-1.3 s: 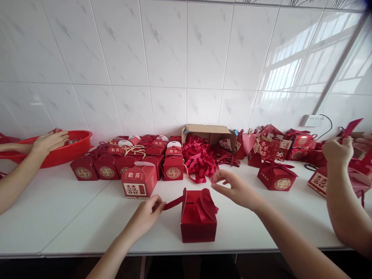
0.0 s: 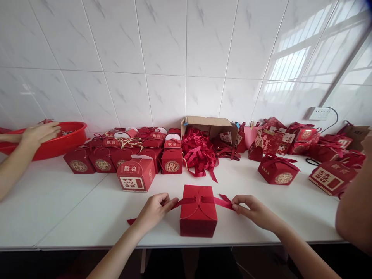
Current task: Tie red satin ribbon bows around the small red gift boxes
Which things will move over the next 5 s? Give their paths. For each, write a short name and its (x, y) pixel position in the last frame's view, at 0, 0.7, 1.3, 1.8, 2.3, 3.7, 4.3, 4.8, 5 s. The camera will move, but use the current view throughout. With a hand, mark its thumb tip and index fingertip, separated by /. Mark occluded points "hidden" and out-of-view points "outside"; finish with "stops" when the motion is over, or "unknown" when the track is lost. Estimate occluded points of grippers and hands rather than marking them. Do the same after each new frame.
small red gift box with petal flaps: (198, 212) (199, 210) (199, 210) (199, 210) (199, 209) (201, 232) (200, 236) (202, 233) (202, 231)
red satin ribbon: (198, 200) (198, 196) (199, 194) (198, 194) (198, 195) (199, 199) (198, 200) (204, 162) (206, 158)
left hand: (176, 198)/(162, 207) (166, 203)/(166, 199) (177, 202)/(176, 195) (169, 197)/(167, 198) (165, 205)/(164, 203) (186, 136)/(188, 133) (191, 126)/(196, 125) (209, 138)/(199, 134) (213, 150)/(203, 137)
right hand: (232, 204)/(236, 213) (243, 198)/(243, 192) (229, 214)/(222, 209) (235, 198)/(236, 203) (236, 199)/(237, 201) (234, 127)/(228, 136) (225, 134)/(218, 138) (214, 141)/(208, 142) (214, 147)/(202, 148)

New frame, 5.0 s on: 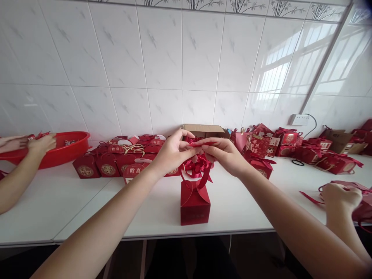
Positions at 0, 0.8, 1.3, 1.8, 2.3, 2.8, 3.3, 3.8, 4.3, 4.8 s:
red satin ribbon: (198, 155) (194, 163) (195, 191) (194, 191) (194, 192) (193, 193) (193, 191) (193, 193) (202, 188) (200, 183)
left hand: (202, 149)/(195, 140) (189, 147)/(187, 134) (151, 196)/(151, 189) (189, 190)/(184, 184) (189, 190)/(184, 184) (188, 191)/(182, 184) (188, 188)/(180, 196) (187, 192)/(174, 197) (202, 194)/(199, 187) (195, 178)/(195, 173)
right hand: (202, 147)/(194, 148) (208, 155)/(196, 150) (246, 196)/(245, 197) (203, 189)/(210, 196) (198, 201)/(199, 184) (200, 196)/(202, 185) (209, 194)/(214, 202) (214, 193)/(216, 199) (212, 179)/(213, 189) (205, 185)/(200, 184)

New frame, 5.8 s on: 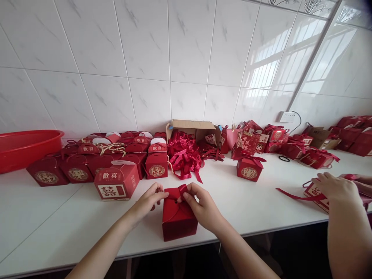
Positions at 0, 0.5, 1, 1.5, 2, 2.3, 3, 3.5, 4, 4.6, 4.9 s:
small red gift box with petal flaps: (179, 215) (180, 219) (176, 221) (178, 221) (178, 222) (177, 223) (178, 224) (176, 222) (174, 223) stops
red satin ribbon: (177, 194) (175, 193) (179, 190) (180, 192) (179, 194) (176, 195) (178, 198) (180, 197) (177, 209) (171, 209) (169, 210)
left hand: (169, 191)/(162, 196) (164, 196)/(162, 198) (185, 177)/(191, 182) (179, 194)/(179, 192) (177, 198)/(178, 196) (176, 199)/(177, 198) (177, 197)/(178, 194) (175, 204)/(177, 204) (171, 199)/(174, 201) (167, 201)/(172, 199) (164, 195)/(169, 194)
right hand: (184, 192)/(182, 200) (180, 194)/(178, 198) (177, 200)/(176, 211) (179, 193)/(178, 208) (181, 193)/(184, 194) (179, 200)/(176, 196) (179, 198)/(175, 209) (180, 200)/(174, 205) (189, 212)/(184, 198) (183, 200)/(166, 205) (184, 205)/(164, 214)

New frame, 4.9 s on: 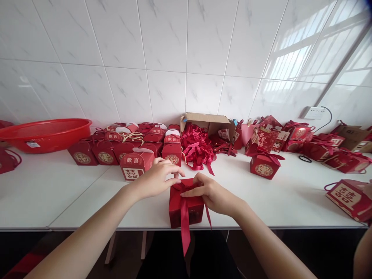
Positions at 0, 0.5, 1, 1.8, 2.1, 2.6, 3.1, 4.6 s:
left hand: (180, 180)/(184, 179) (180, 188)/(180, 189) (178, 189)/(177, 189) (179, 174)/(177, 177) (182, 186)/(179, 186) (185, 190)/(181, 193) (184, 185)/(174, 189) (192, 193)/(181, 194)
right hand: (198, 191)/(180, 196) (198, 191)/(181, 197) (198, 190)/(180, 197) (199, 191)/(180, 196) (198, 190)/(179, 196) (199, 191)/(180, 198) (198, 188)/(188, 189) (199, 181)/(208, 180)

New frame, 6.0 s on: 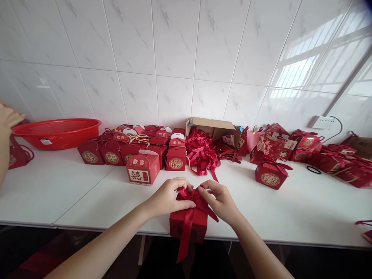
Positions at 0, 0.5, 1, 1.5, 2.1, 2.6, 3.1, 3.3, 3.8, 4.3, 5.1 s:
small red gift box with petal flaps: (188, 219) (185, 219) (185, 218) (185, 217) (188, 218) (190, 216) (255, 179) (287, 172) (329, 177) stops
red satin ribbon: (194, 198) (193, 197) (193, 201) (193, 201) (196, 205) (194, 206) (260, 170) (295, 162) (335, 165) stops
red gift box with double happiness print: (143, 167) (143, 167) (143, 167) (143, 167) (143, 167) (143, 167) (143, 167) (143, 167) (143, 168) (167, 193) (177, 188)
red satin ribbon: hidden hidden hidden hidden hidden hidden hidden hidden (214, 173) (214, 173) (215, 181)
left hand: (196, 204)/(192, 196) (194, 190)/(191, 195) (193, 196)/(190, 198) (194, 197)/(190, 197) (196, 206)/(193, 200) (167, 190)/(176, 186) (171, 201)/(176, 196) (170, 205)/(169, 194) (154, 172)/(126, 153) (169, 197)/(145, 173) (169, 192)/(154, 172)
right hand: (199, 188)/(198, 194) (201, 187)/(202, 197) (203, 188)/(202, 198) (206, 189)/(205, 198) (208, 189)/(209, 202) (202, 254)/(222, 198) (254, 187)/(272, 174) (267, 178)/(304, 177) (233, 206)/(234, 195) (215, 182)/(213, 181) unknown

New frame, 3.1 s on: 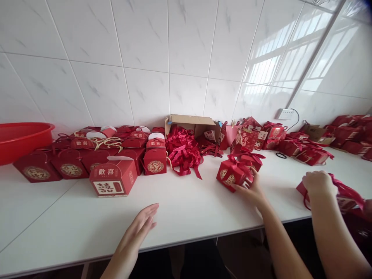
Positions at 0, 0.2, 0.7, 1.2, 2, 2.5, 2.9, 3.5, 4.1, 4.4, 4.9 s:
small red gift box with petal flaps: (235, 175) (262, 165) (295, 167) stops
red satin ribbon: (238, 165) (268, 154) (299, 155) stops
red gift box with double happiness print: (113, 178) (113, 178) (112, 180) (144, 205) (156, 198) (164, 205) (167, 212) (169, 212) (165, 215) (166, 211) (168, 215)
red satin ribbon: hidden hidden (197, 173) (197, 173) (197, 183) (197, 194) (191, 193) (184, 192) (183, 195) (198, 189) (173, 201)
left hand: (149, 214)/(156, 206) (148, 219)/(148, 205) (127, 183)/(86, 165) (146, 210)/(115, 186) (146, 204)/(125, 184) (160, 187)/(151, 178) (163, 196)/(166, 182) (168, 194)/(174, 194) (159, 183)/(161, 175) (150, 199)/(149, 195) (149, 203)/(148, 204)
right hand: (235, 182)/(250, 166) (246, 171)/(275, 165) (217, 204)/(218, 192) (199, 182)/(197, 181) unknown

